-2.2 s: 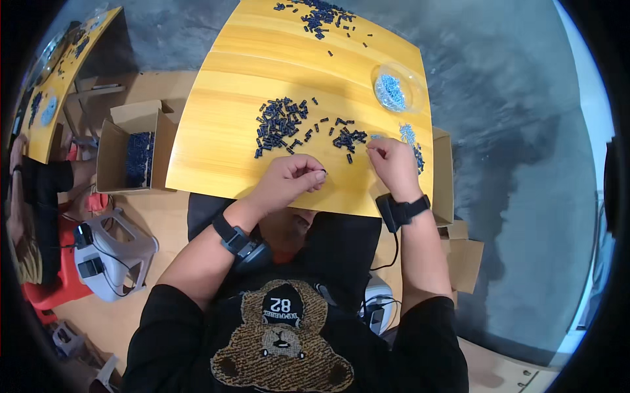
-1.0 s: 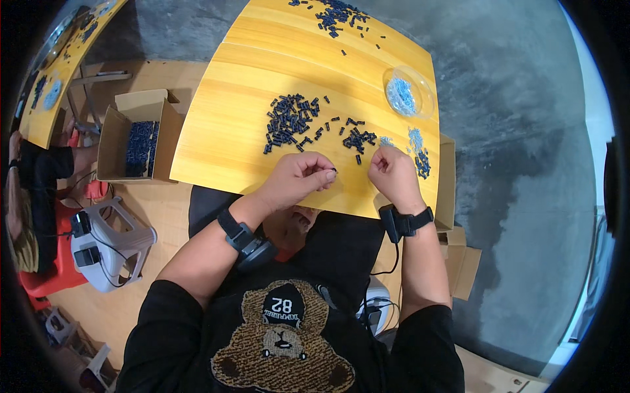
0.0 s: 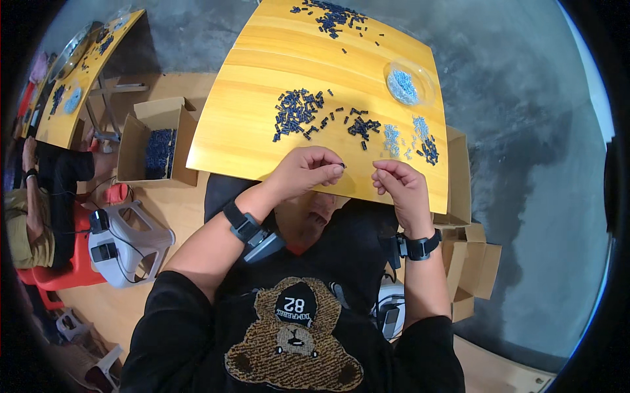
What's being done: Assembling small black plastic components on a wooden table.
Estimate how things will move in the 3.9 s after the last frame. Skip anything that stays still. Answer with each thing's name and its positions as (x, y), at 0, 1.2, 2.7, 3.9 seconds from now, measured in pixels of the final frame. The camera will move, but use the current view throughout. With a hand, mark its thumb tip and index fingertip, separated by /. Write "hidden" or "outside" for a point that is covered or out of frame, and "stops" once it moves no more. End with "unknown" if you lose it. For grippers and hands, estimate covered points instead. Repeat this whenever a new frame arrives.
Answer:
small black plastic sleeve: (344, 166) (335, 230) (332, 212) (331, 200)
tiny light blue insert: (375, 169) (346, 231) (336, 214) hidden
left hand: (339, 169)/(341, 167) (327, 236)/(333, 226) (330, 221)/(327, 213) (330, 208)/(332, 203)
right hand: (380, 172)/(375, 165) (357, 233)/(352, 224) (341, 215)/(341, 206) (339, 202)/(337, 195)

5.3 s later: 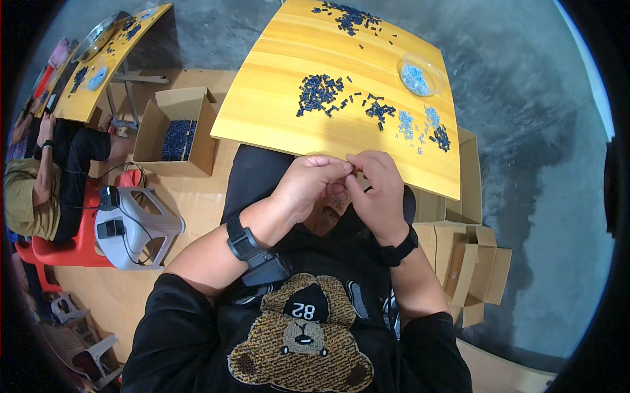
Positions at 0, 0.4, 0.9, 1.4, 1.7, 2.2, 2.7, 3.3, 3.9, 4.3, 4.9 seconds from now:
small black plastic sleeve: (351, 165) (351, 169) (337, 153) (335, 147) (336, 149) (335, 148) (334, 145) (345, 151) (352, 164) (357, 169) (362, 169)
tiny light blue insert: hidden hidden hidden hidden hidden hidden hidden (348, 153) (355, 165) (360, 170) hidden
small black plastic cap: hidden hidden hidden hidden hidden hidden (388, 130) (388, 135) (369, 157) (365, 165) (367, 169)
left hand: (346, 165)/(352, 168) (345, 169)/(352, 171) (330, 150)/(335, 153) (327, 144)/(333, 150) (329, 147)/(334, 152) (328, 147)/(334, 151) (326, 143)/(331, 148) (342, 151)/(344, 156) (349, 168)/(352, 169) (355, 175)/(357, 173) (360, 176)/(362, 174)
right hand: (353, 177)/(354, 160) (353, 179)/(355, 165) (391, 143)/(392, 140) (389, 126)/(390, 126) (391, 130)/(391, 130) (393, 127)/(391, 125) (394, 132)/(390, 129) (389, 138)/(390, 136) (375, 157)/(374, 152) (370, 161)/(371, 160) (370, 162)/(374, 165)

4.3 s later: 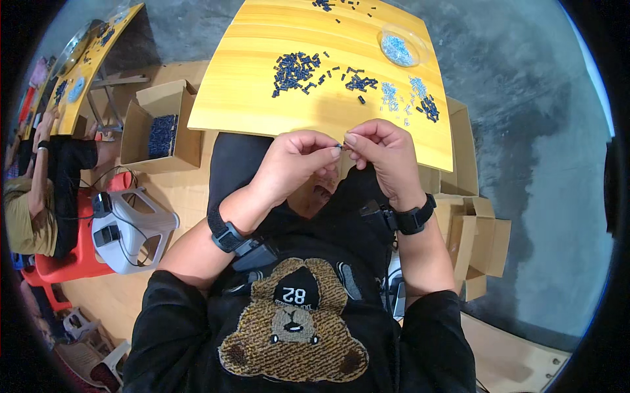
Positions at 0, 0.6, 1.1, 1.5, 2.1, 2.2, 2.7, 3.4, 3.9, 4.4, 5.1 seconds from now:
small black plastic cap: (345, 141) (348, 145) (344, 143) (339, 139) (338, 135) (338, 134) (339, 134) (341, 133) (336, 139) (329, 152) (327, 146)
left hand: (336, 152)/(338, 150) (341, 153)/(344, 151) (336, 150)/(337, 149) (332, 147)/(329, 142) (331, 144)/(331, 142) (332, 143)/(334, 144) (334, 146)/(335, 146) (336, 139)/(340, 144) (332, 144)/(337, 149) (326, 154)/(333, 159) (324, 150)/(331, 153)
right hand: (350, 136)/(352, 135) (351, 138)/(355, 141) (346, 138)/(353, 142) (343, 131)/(347, 137) (342, 128)/(345, 130) (342, 129)/(345, 130) (341, 134)/(344, 138) (340, 153)/(346, 133) (336, 156)/(341, 143) (328, 166)/(333, 155) (330, 158)/(335, 154)

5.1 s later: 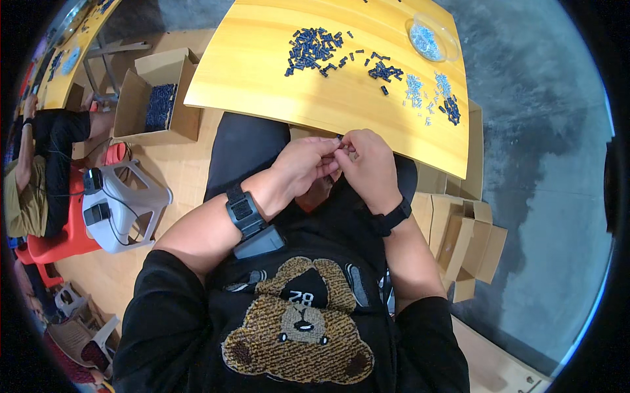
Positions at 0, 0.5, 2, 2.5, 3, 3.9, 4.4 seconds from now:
small black plastic sleeve: (340, 140) hidden (199, 127) hidden hidden hidden hidden
left hand: (336, 140)/(344, 144) (338, 143)/(346, 145) (191, 128)/(201, 129) (156, 78)/(164, 73) (324, 99)/(333, 94) (321, 102)/(327, 95) (322, 98)/(328, 92)
right hand: (343, 151)/(349, 147) (343, 153)/(348, 153) (361, 142)/(371, 144) (358, 140)/(373, 146) (356, 144)/(367, 148) (388, 93)/(391, 91) (383, 102)/(383, 98)

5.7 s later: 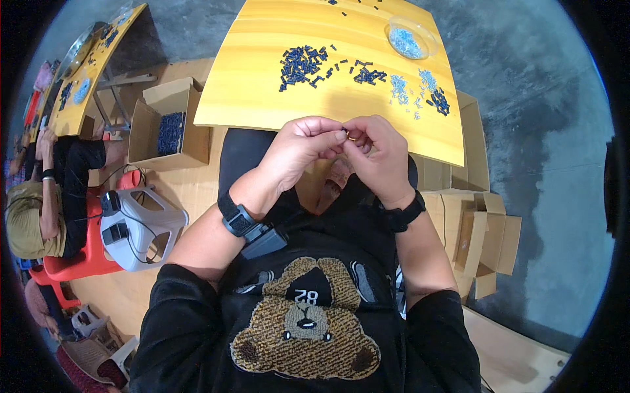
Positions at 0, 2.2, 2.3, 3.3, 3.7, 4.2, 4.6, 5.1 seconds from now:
small black plastic sleeve: (346, 133) (334, 114) (334, 114) (354, 139) (356, 142) (349, 138) (344, 144) (341, 142)
left hand: (338, 131)/(345, 131) (332, 117)/(335, 119) (333, 117)/(335, 120) (351, 146)/(353, 143) (352, 149)/(354, 146) (348, 145)/(351, 145) (340, 143)/(344, 145) (334, 140)/(340, 143)
right hand: (350, 140)/(352, 129) (396, 110)/(399, 112) (397, 112)/(399, 113) (371, 131)/(369, 129) (364, 135)/(364, 135) (355, 137)/(358, 137) (345, 159)/(349, 143) (342, 154)/(348, 140)

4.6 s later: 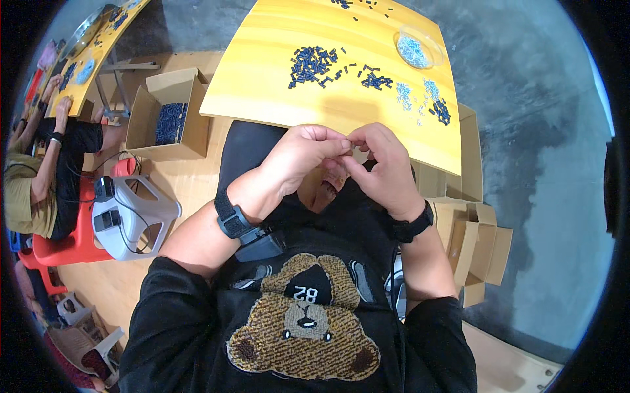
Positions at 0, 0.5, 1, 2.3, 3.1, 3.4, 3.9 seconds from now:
small black plastic sleeve: (351, 143) (348, 142) (343, 128) (331, 102) (339, 113) (346, 125) (354, 133)
tiny light blue insert: hidden hidden hidden (333, 103) (341, 114) (348, 126) hidden
small black plastic cap: hidden hidden hidden hidden (362, 108) (355, 117) (358, 128)
left hand: (347, 143)/(350, 146) (340, 140)/(345, 143) (336, 126)/(341, 130) (330, 104)/(333, 106) (335, 113)/(336, 115) (345, 130)/(347, 129) (351, 138)/(354, 137)
right hand: (350, 159)/(356, 144) (347, 154)/(355, 141) (348, 140)/(354, 124) (365, 77)/(367, 80) (365, 108)/(364, 104) (359, 119)/(357, 112) (364, 127)/(362, 120)

